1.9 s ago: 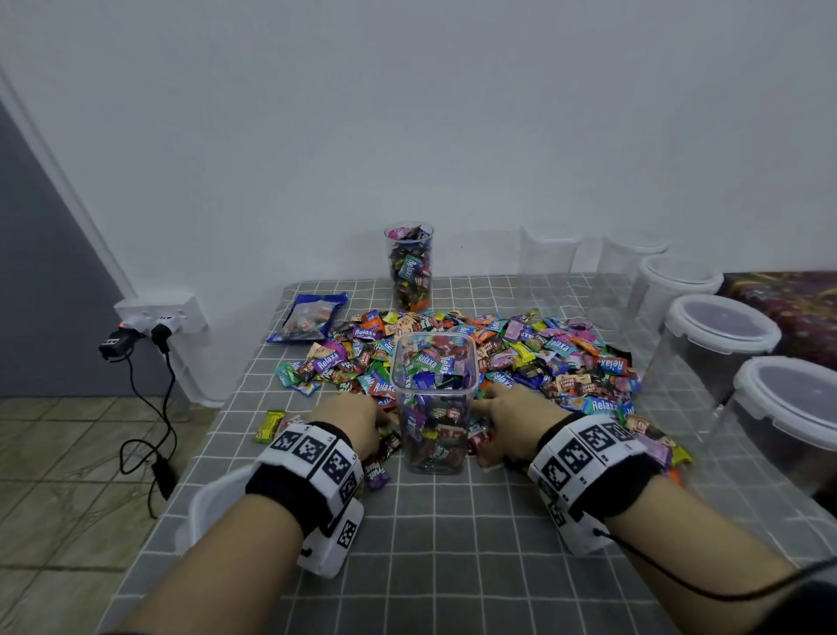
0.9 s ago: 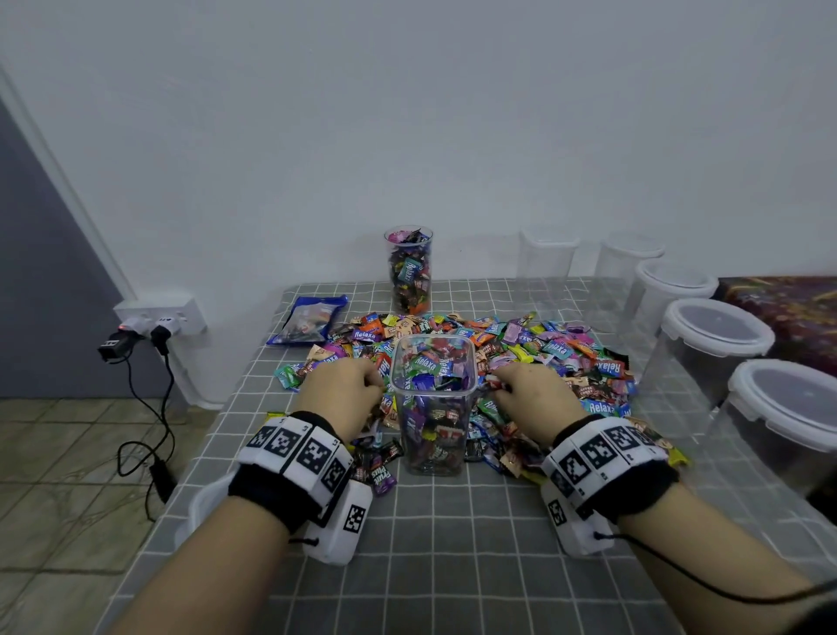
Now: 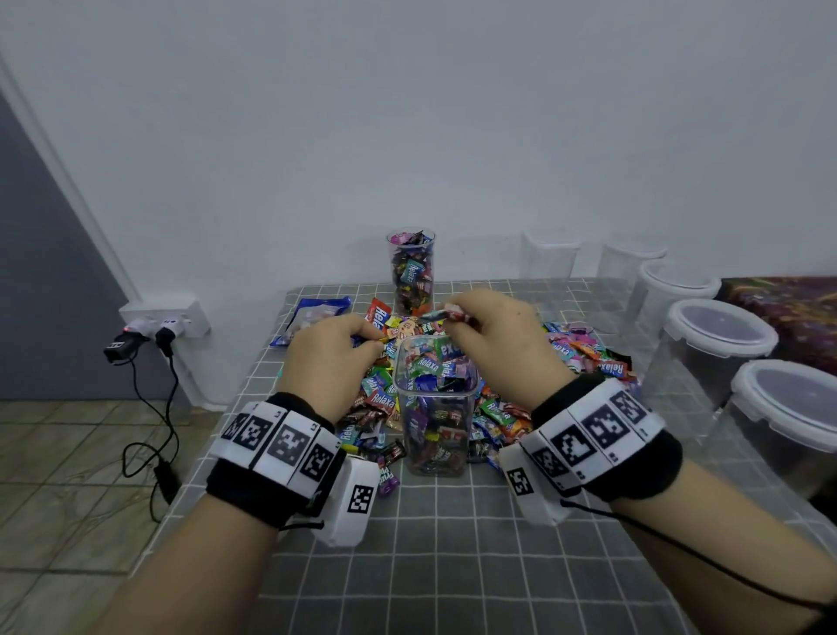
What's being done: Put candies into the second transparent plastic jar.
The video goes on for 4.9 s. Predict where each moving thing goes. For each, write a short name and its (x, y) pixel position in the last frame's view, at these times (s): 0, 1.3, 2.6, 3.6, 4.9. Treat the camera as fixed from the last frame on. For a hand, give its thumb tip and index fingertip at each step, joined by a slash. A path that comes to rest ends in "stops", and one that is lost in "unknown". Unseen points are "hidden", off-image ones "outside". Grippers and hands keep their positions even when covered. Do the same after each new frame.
handful of wrapped candies: (377, 321) (448, 328) hidden hidden hidden
left hand: (377, 335)/(380, 334) (447, 347)/(454, 347) (379, 448)/(379, 386) (368, 439)/(388, 424) (380, 333)/(378, 332)
right hand: (449, 313)/(445, 328) (420, 414)/(437, 349) (495, 455)/(483, 372) (504, 452)/(484, 420) (479, 309)/(477, 305)

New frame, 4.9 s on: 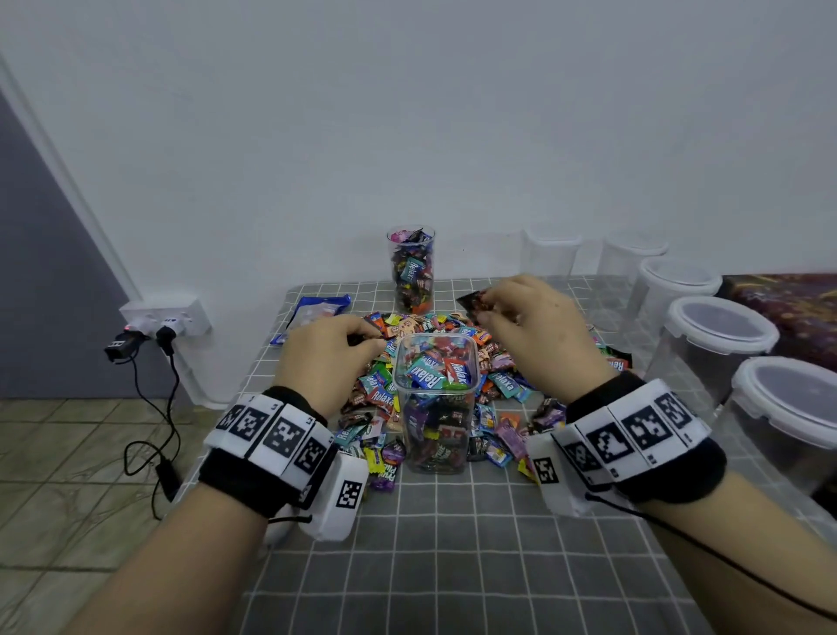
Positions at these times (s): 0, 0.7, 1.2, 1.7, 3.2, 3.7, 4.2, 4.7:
handful of wrapped candies: (476, 305) (444, 344) hidden hidden hidden hidden hidden hidden
handful of wrapped candies: (362, 339) (370, 337) (431, 347) (441, 362) hidden hidden hidden hidden
handful of wrapped candies: hidden hidden hidden hidden hidden hidden (492, 322) (436, 348)
handful of wrapped candies: hidden hidden hidden hidden hidden hidden (372, 354) (373, 329)
left hand: (380, 331)/(378, 330) (394, 329)/(394, 327) (454, 349)/(454, 345) (448, 337)/(454, 334) (378, 452)/(378, 437) (375, 415)/(363, 424) (378, 351)/(370, 372) (380, 327)/(374, 340)
right hand: (480, 306)/(478, 302) (427, 356)/(429, 310) (436, 405)/(449, 340) (435, 404)/(452, 342) (493, 441)/(467, 422) (506, 408)/(493, 415) (490, 322)/(481, 317) (433, 356)/(421, 335)

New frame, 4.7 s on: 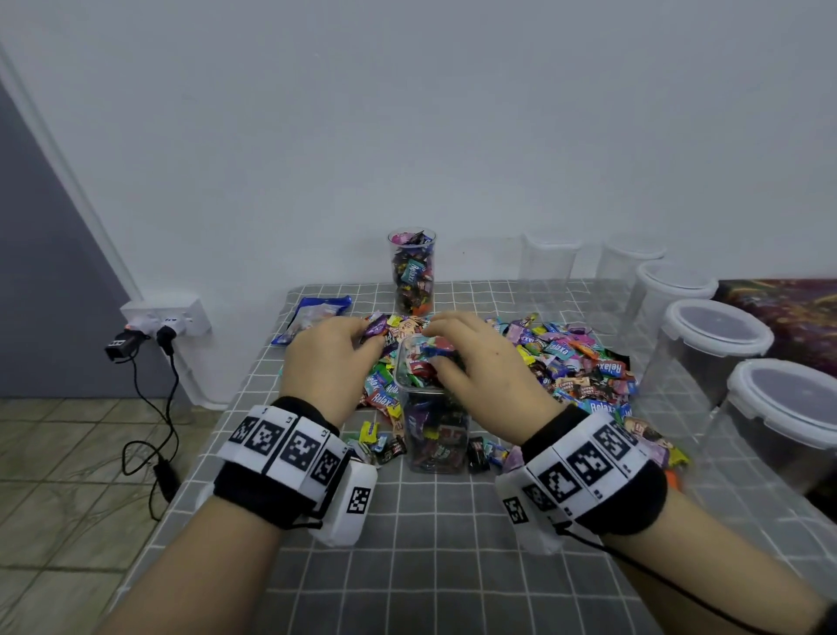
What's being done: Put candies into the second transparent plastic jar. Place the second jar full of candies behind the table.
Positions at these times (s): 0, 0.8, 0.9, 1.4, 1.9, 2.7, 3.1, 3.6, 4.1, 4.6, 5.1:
clear square jar of candies: (437, 407) (438, 406) (438, 406) (438, 409) (439, 404) (445, 395) (474, 249) (490, 265) (496, 271) (489, 265) (489, 265)
handful of wrapped candies: (374, 329) (433, 354) hidden hidden hidden hidden hidden hidden hidden hidden hidden
left hand: (381, 327)/(375, 340) (432, 343)/(441, 321) (416, 326)/(428, 307) (453, 360)/(460, 359) (462, 364)/(409, 307) (462, 396)/(435, 321) (493, 230)/(439, 193) (503, 237)/(454, 224) (510, 235)/(462, 231) (560, 266)/(548, 228) (547, 241)/(540, 218)
right hand: (433, 355)/(422, 335) (433, 402)/(450, 343) (432, 403)/(449, 343) (431, 402)/(448, 342) (485, 387)/(489, 353) (484, 426)/(500, 381) stops

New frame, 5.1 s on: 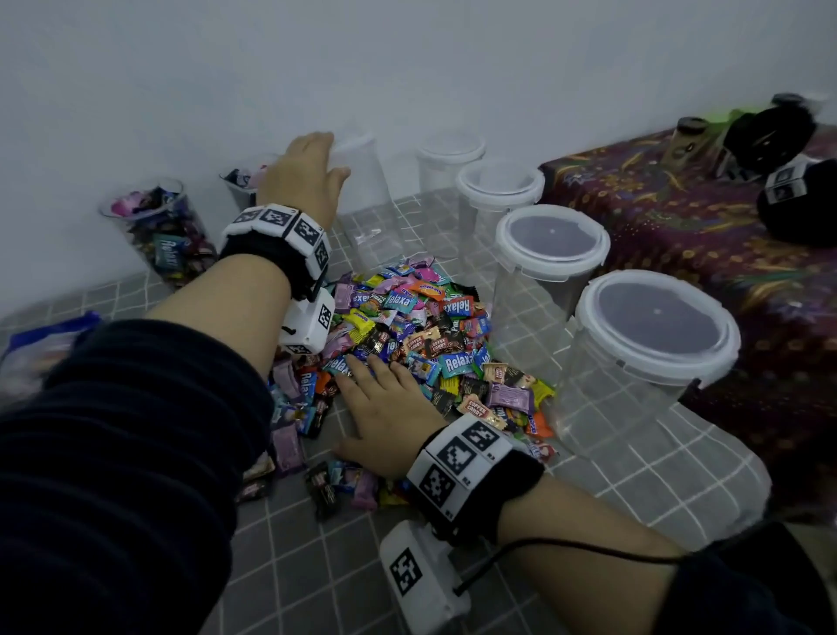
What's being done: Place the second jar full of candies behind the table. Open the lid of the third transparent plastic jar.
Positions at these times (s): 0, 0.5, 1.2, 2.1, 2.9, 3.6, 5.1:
clear square plastic jar: (361, 207) (293, 220) (208, 523) (240, 490) (241, 486) (230, 502) (242, 484)
square clip-on lid: (340, 145) (249, 131) (142, 467) (195, 446) (196, 447) (172, 467) (159, 470)
left hand: (342, 162)/(324, 129) (253, 165)/(221, 106) (131, 553)/(110, 463) (99, 435)/(79, 390) (126, 428)/(119, 414) (92, 441)/(103, 529) (175, 597)/(176, 367)
right hand: (328, 441)/(333, 366) (332, 439)/(333, 365) (332, 438)/(332, 364) (189, 375)/(221, 349) (191, 390)/(213, 407) (182, 431)/(207, 422) (206, 569)/(200, 401)

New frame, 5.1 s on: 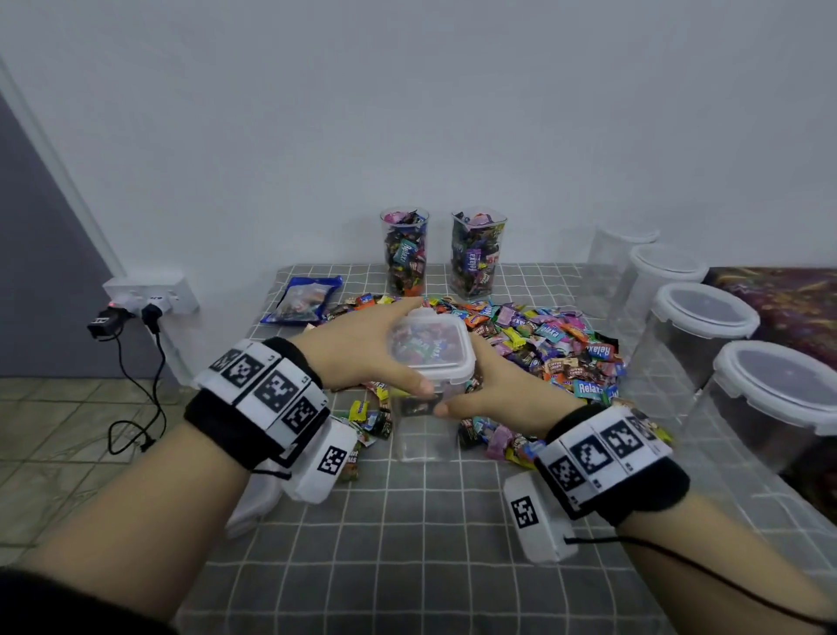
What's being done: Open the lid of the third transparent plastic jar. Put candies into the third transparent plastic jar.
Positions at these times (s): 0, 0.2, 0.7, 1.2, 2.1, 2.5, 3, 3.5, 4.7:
square clip-on lid: (430, 346) (431, 338) (255, 399) (235, 473) hidden hidden (215, 452) stops
left hand: (437, 399)/(435, 305) (434, 384)/(429, 287) (267, 458)/(262, 353) (238, 531)/(238, 423) (358, 471)/(358, 477) (381, 417)/(377, 426) (294, 455)/(290, 451) (342, 401)/(338, 408) (317, 400)/(315, 401)
right hand: (428, 412)/(432, 332) (424, 411)/(430, 333) (431, 405)/(438, 349) (431, 406)/(438, 351) (531, 467)/(534, 471) (486, 422)/(482, 421) (480, 420)/(481, 417) stops

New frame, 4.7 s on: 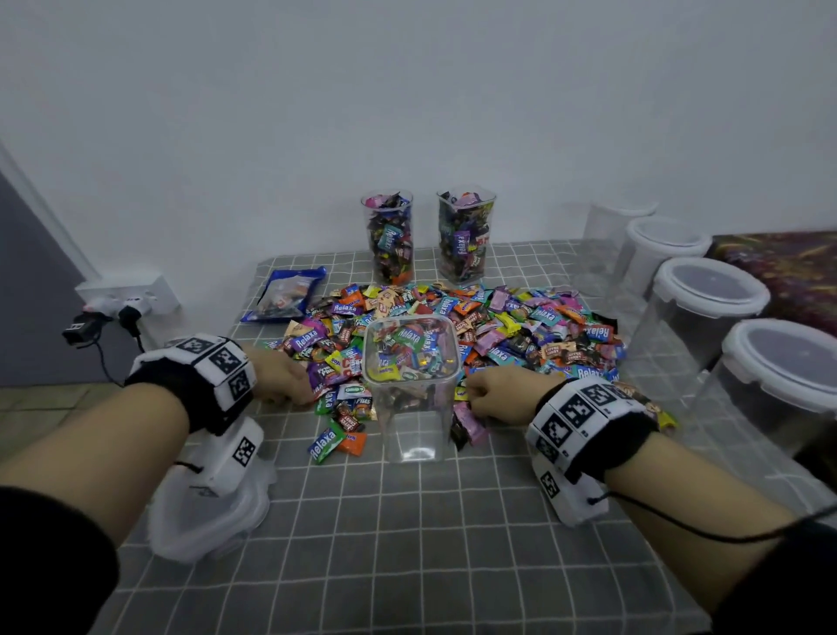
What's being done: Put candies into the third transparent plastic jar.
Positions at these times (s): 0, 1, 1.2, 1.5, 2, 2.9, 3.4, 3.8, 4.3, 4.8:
handful of wrapped candies: hidden hidden hidden hidden hidden (458, 317) (478, 251) (425, 315) (410, 437) (410, 437)
left hand: (303, 403)/(301, 403) (363, 382)/(359, 383) (365, 326)/(363, 330) (397, 362)/(370, 314) (409, 369)/(401, 337) (373, 337)/(371, 346) (375, 331)/(373, 337) (378, 331)/(376, 338) (374, 330)/(369, 337) (352, 272)/(347, 288)
right hand: (474, 408)/(481, 408) (487, 372)/(494, 380) (482, 327)/(493, 326) (445, 338)/(459, 304) (427, 363)/(444, 326) (452, 320)/(460, 320) (463, 255)/(470, 248) (413, 318)/(406, 308) (417, 327)/(397, 293) (405, 393)/(425, 305)

